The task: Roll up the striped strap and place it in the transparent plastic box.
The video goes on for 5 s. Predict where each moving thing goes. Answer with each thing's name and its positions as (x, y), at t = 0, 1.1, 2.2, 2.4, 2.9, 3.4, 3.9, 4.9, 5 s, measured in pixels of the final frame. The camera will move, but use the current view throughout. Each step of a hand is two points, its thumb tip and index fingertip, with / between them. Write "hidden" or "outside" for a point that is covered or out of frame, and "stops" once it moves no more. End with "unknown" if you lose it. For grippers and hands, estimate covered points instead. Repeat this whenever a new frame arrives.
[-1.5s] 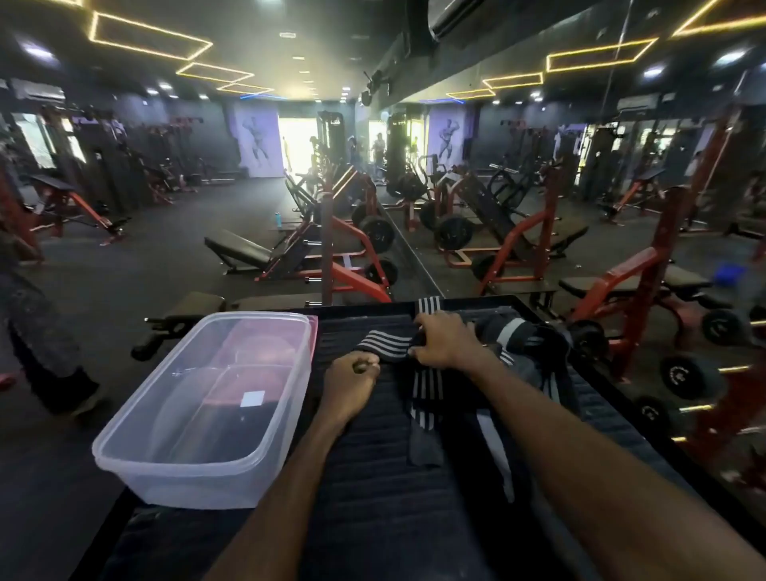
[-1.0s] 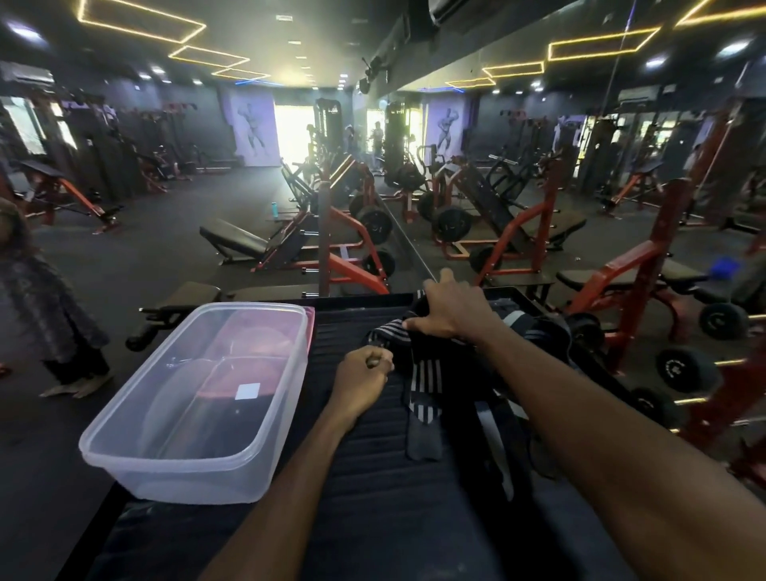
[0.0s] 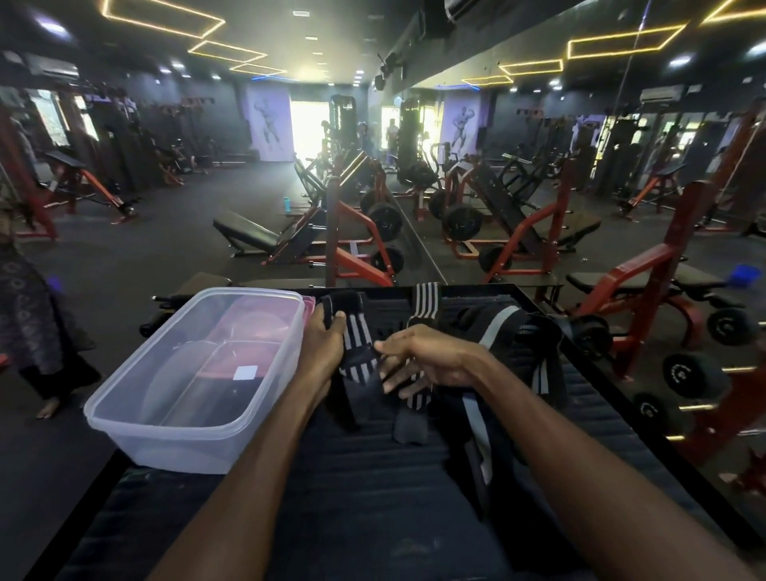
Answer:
black strap with grey stripes: (356, 357) (339, 349) (317, 430) stops
black strap with grey stripes: (418, 386) (409, 368) (358, 384) (342, 412) (335, 436) (334, 429) (342, 442) (379, 426) (380, 427)
left hand: (340, 314)/(345, 302) (359, 400)/(359, 378) (337, 355)/(355, 351) (327, 379)/(339, 380) (363, 385)/(346, 396) (367, 396)/(340, 390) (393, 386)/(393, 351) (355, 346)/(359, 332) (361, 341)/(361, 334)
right hand: (371, 350)/(378, 367) (406, 345)/(420, 328) (368, 370)/(356, 367) (365, 385)/(361, 388) (363, 424)/(363, 429) (378, 375)/(376, 382) (373, 343)/(368, 350) (377, 319)/(371, 327) (373, 325)/(371, 329)

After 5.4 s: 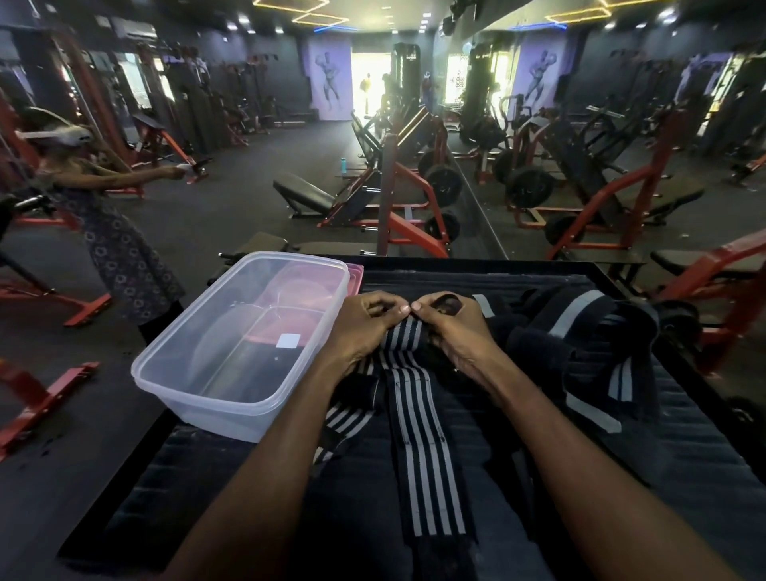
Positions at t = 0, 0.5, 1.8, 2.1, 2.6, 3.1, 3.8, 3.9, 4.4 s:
black strap with grey stripes: (419, 419) (422, 419) (423, 417) (425, 415) (427, 417) (432, 415) (431, 406) stops
right hand: (413, 305)/(414, 309) (428, 309)/(425, 301) stops

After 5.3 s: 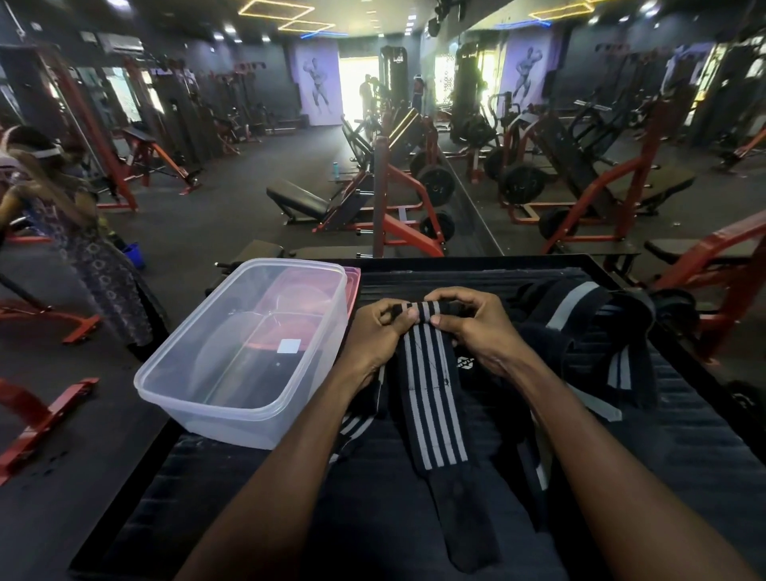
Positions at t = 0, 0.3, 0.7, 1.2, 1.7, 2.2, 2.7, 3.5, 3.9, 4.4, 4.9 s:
black strap with grey stripes: (432, 401) (412, 392) (406, 380) (411, 383) (420, 373) (416, 368) (423, 358) (412, 346) (414, 332) (416, 322) (415, 323)
left hand: (414, 310)/(415, 308) (413, 309)/(415, 300) (405, 307)/(406, 300) (410, 319)/(416, 303) (405, 312)/(405, 303) (416, 308)/(416, 308) (427, 317)/(423, 312) (411, 314)/(415, 300) (413, 309)/(416, 311) (416, 316)/(415, 299) (417, 327)/(417, 301)
right hand: (430, 320)/(427, 303) (430, 316)/(426, 301) (450, 313)/(448, 306) (426, 307)/(417, 303) (435, 304)/(423, 302) (425, 321)/(423, 301) (430, 314)/(430, 295) (432, 307)/(422, 297) (429, 324)/(422, 300) (430, 312)/(426, 304) (423, 315)/(423, 312)

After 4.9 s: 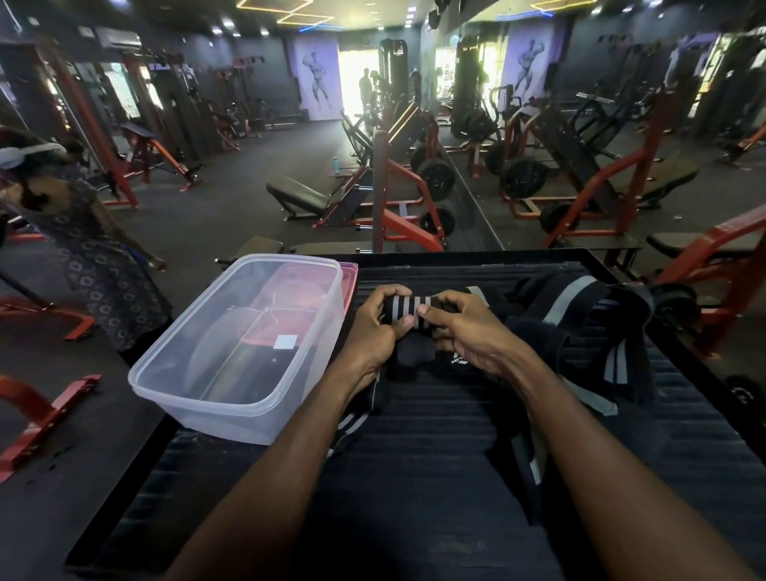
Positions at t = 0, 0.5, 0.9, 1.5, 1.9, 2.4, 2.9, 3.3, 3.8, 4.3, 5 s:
black strap with grey stripes: (358, 414) (358, 414) (358, 414) (358, 414) (359, 390) (361, 377) (336, 352) (349, 351) (367, 343) (412, 368) (423, 370)
black strap with grey stripes: (410, 317) (411, 313) (415, 310) (427, 316) (411, 344) (428, 325) (413, 304) hidden hidden hidden hidden
left hand: (413, 322)/(413, 296) (413, 318)/(413, 299) (410, 328)/(412, 305) (371, 307)/(375, 297) (387, 337)/(370, 332) (371, 316)/(376, 296) (351, 292)/(367, 272) (336, 299)/(344, 283) (372, 304)/(379, 290) (432, 319)/(424, 301) (399, 308)/(403, 295)
right hand: (418, 310)/(418, 307) (417, 320)/(416, 307) (420, 326)/(419, 301) (412, 328)/(423, 318) (406, 340)/(428, 356) (421, 330)/(435, 340) (395, 313)/(408, 316) (381, 323)/(400, 314) (409, 291)/(395, 302) (438, 295)/(425, 292) (432, 300)/(429, 302)

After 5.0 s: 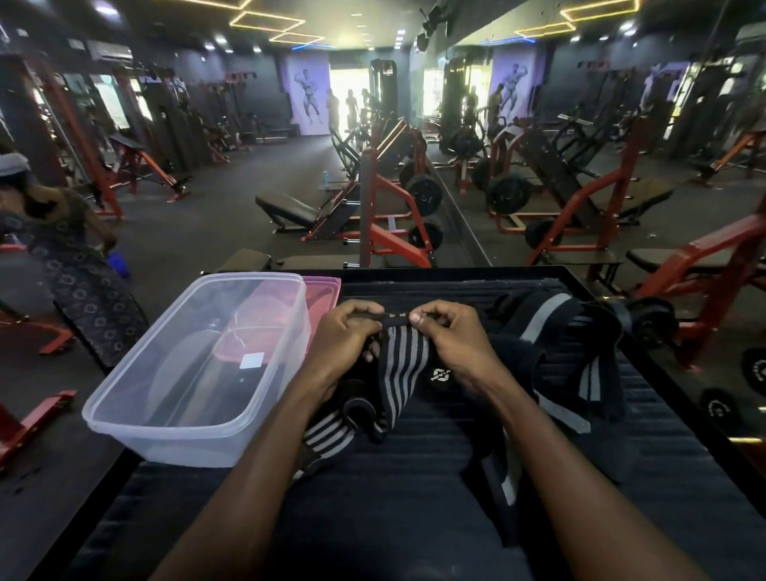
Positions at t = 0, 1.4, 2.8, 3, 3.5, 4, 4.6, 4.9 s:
left hand: (377, 326)/(381, 313) (392, 321)/(393, 317) (394, 320)/(394, 314) (395, 325)/(394, 313) (395, 320)/(392, 313) (392, 314)/(394, 317) (391, 312)/(399, 321) (385, 325)/(392, 314)

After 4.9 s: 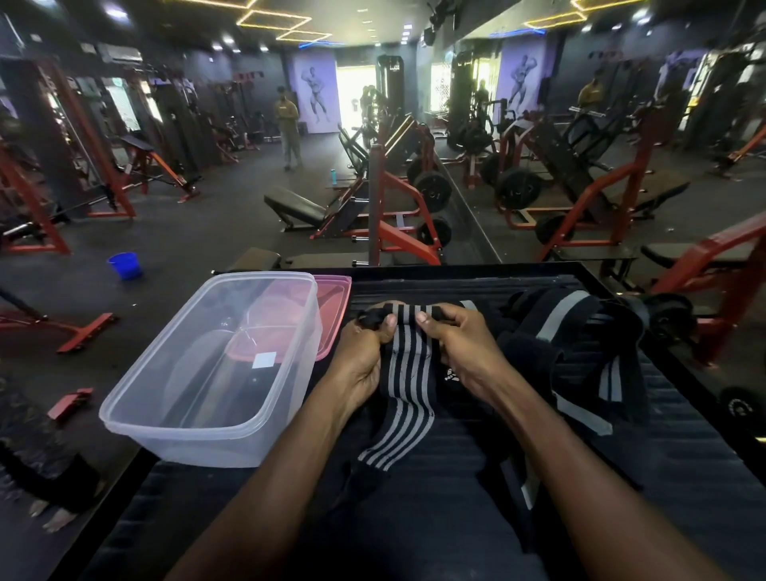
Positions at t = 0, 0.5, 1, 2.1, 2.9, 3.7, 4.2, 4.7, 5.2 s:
black strap with grey stripes: (407, 391) (399, 395) (402, 391) (403, 367) (408, 351) (412, 339) (409, 337) (411, 336) (407, 329)
right hand: (417, 317)/(408, 312) (416, 319)/(408, 320) (413, 325)/(409, 324) (415, 323)/(414, 309) (417, 325)/(415, 315) (434, 309)/(423, 300) (424, 316)/(414, 312) (420, 319)/(415, 321) (418, 324)/(416, 318)

